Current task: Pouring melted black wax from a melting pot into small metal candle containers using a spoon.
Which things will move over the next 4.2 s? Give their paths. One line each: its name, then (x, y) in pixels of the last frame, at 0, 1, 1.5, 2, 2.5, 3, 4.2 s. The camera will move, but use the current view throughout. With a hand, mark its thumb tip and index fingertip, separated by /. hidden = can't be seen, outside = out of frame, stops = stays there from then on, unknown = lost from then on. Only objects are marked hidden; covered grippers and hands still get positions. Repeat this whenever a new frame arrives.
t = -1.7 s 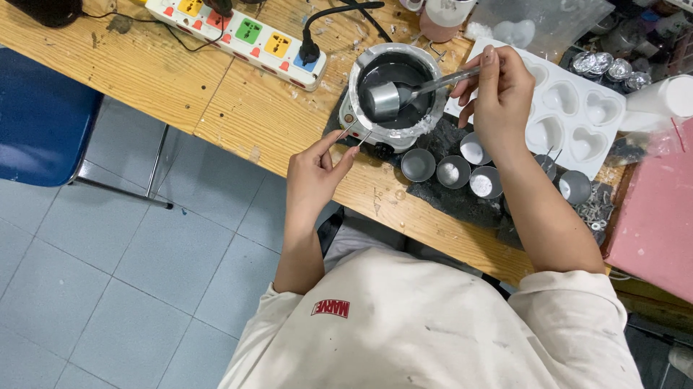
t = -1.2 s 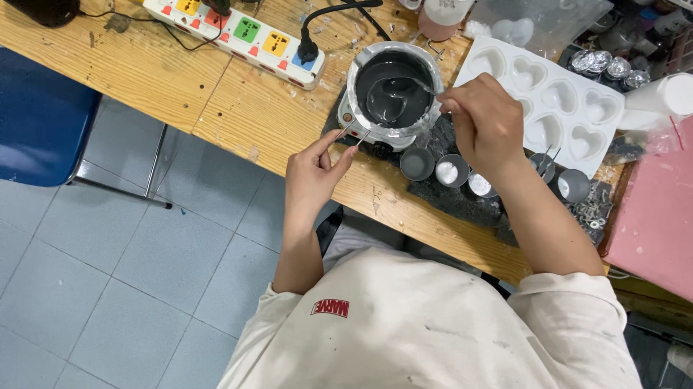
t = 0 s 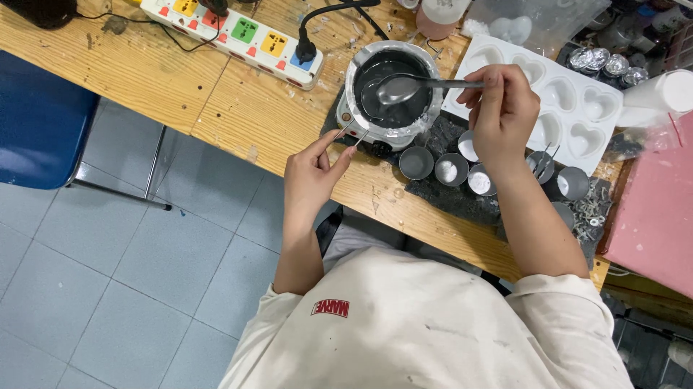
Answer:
metal spoon: (431, 84) (419, 86) (431, 91) (439, 88) (444, 88) (452, 88) (447, 74)
right hand: (492, 71)/(476, 79) (445, 68)/(437, 80) (476, 70)/(459, 83) (496, 72)/(478, 83) (508, 74)/(488, 85) (523, 75)/(499, 86) (482, 88)/(478, 93)

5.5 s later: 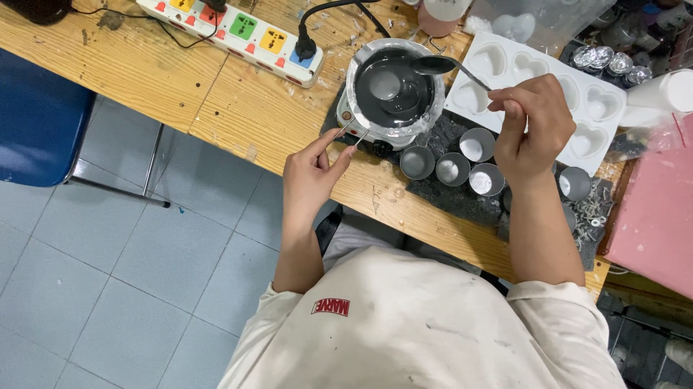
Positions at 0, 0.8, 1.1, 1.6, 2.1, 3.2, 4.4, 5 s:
metal spoon: (461, 69) (460, 108) (546, 112) (521, 137) (481, 161) stops
small metal candle cup: (400, 99) (400, 99) (400, 99) (400, 99) (400, 99) (400, 99) (408, 105) (422, 87)
metal tweezers: (551, 161) (551, 161) (551, 161) (551, 161) (550, 167) (540, 129) (460, 59) (479, 62)
left hand: (354, 152)/(340, 130) (356, 151)/(343, 130) (358, 149)/(345, 131) (360, 150)/(350, 131) (359, 151)/(350, 134) (367, 157)/(355, 138) stops
right hand: (508, 90)/(498, 95) (477, 153)/(482, 144) (557, 163)/(559, 161) (495, 179)/(502, 162) (549, 170)/(558, 175) (532, 134)/(543, 120) (454, 52)/(461, 43) (491, 51)/(489, 45)

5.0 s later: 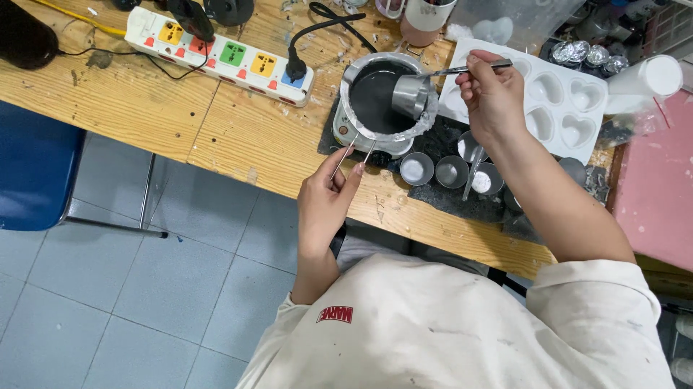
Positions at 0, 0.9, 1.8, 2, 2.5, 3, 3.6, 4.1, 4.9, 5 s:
small metal candle cup: (410, 96) (398, 96) (396, 100) (397, 103) (394, 115) (396, 116) (395, 98) (414, 101) (403, 117) (408, 105)
metal tweezers: (463, 70) (447, 49) (421, 98) (417, 115) (414, 144) (417, 145) (420, 126) (435, 131) (427, 145) (430, 142)
right hand: (473, 58)/(470, 53) (449, 39)/(461, 29) (432, 102)/(445, 101) (433, 122)/(440, 127) (433, 153)/(451, 170) (436, 158)/(452, 173) (433, 126)/(445, 143) (448, 139)/(472, 159) (441, 157)/(469, 176) (443, 148)/(467, 169)

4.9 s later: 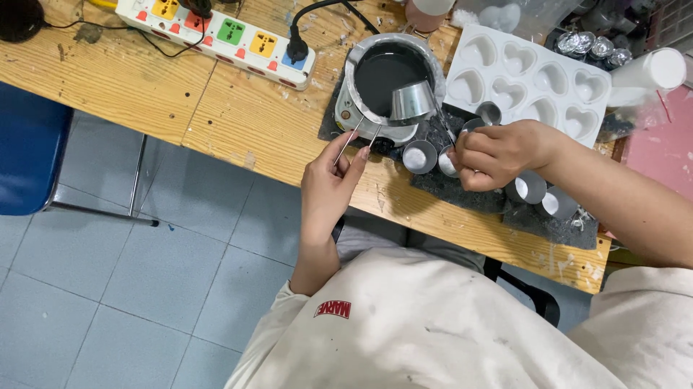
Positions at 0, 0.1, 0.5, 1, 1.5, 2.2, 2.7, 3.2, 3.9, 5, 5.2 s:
small metal candle cup: (413, 103) (418, 90) (426, 83) (439, 73) (486, 74) (502, 130) (451, 134) stops
metal tweezers: (446, 125) (451, 121) (460, 93) (503, 46) (565, 53) (567, 133) (526, 106) (447, 107) (422, 97) (480, 126) (483, 135)
left hand: (367, 154)/(356, 135) (368, 154)/(356, 134) (368, 157)/(356, 137) (367, 156)/(355, 136) (364, 156)/(355, 138) (368, 161)/(362, 144) (366, 171)/(358, 149) stops
right hand: (448, 146)/(477, 165) (451, 137)/(476, 157) (461, 109)/(483, 127) (493, 42)/(513, 40) (555, 51)/(582, 43) (556, 127)/(577, 127) (515, 103)/(537, 94) (436, 115)/(441, 100) (417, 107)/(419, 93) (483, 136)/(491, 126) (480, 148)/(488, 138)

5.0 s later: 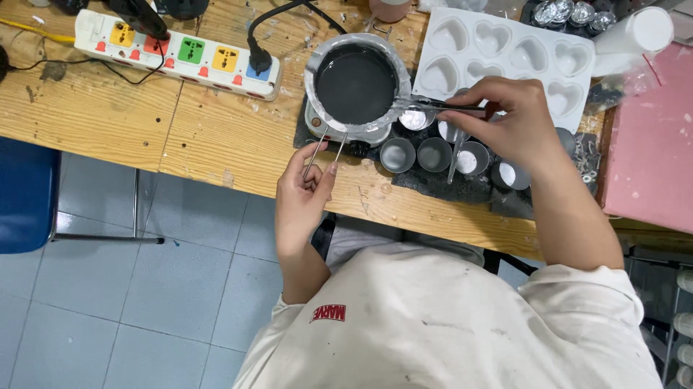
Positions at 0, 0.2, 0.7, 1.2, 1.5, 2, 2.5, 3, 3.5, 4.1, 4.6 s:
metal spoon: (456, 149) (456, 149) (456, 149) (456, 149) (456, 149) (499, 128) (420, 81) (396, 105) (402, 101) (409, 89) (397, 98)
metal tweezers: (439, 106) (444, 114) (575, 137) (546, 132) (543, 141) stops
small gray wax disc: hidden hidden hidden hidden hidden hidden hidden hidden (343, 107) (362, 107) (351, 105)
right hand: (446, 115)/(453, 103) (447, 128)/(453, 117) (573, 153)/(583, 151) (536, 160)/(548, 160) (461, 193)/(472, 169) (489, 157)/(493, 151) (440, 97)/(447, 98) (433, 96)/(441, 106) (458, 93)/(465, 105) (435, 108)/(441, 114) (434, 91)/(443, 99)

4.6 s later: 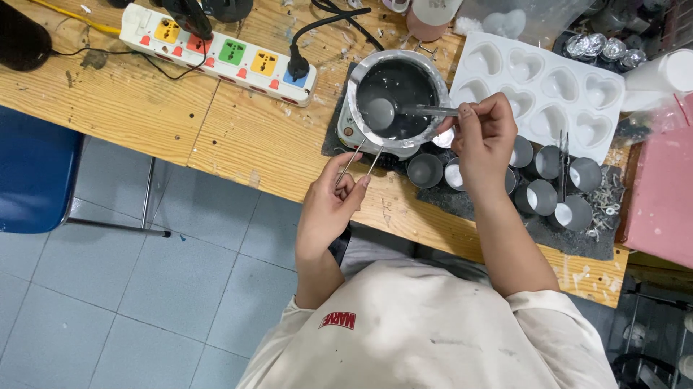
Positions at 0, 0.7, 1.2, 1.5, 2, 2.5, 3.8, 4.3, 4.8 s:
metal spoon: (427, 110) (421, 112) (436, 118) (435, 133) (431, 145) (426, 148) (454, 126) (673, 193) (688, 189)
small gray wax disc: (379, 113) (382, 123) (394, 123) hidden hidden hidden hidden hidden hidden
right hand: (464, 106)/(472, 114) (466, 113)/(474, 117) (487, 109)/(497, 112) (490, 144)/(500, 148) (479, 168)/(488, 173) (464, 175)/(474, 179) (527, 124)/(536, 133) outside outside

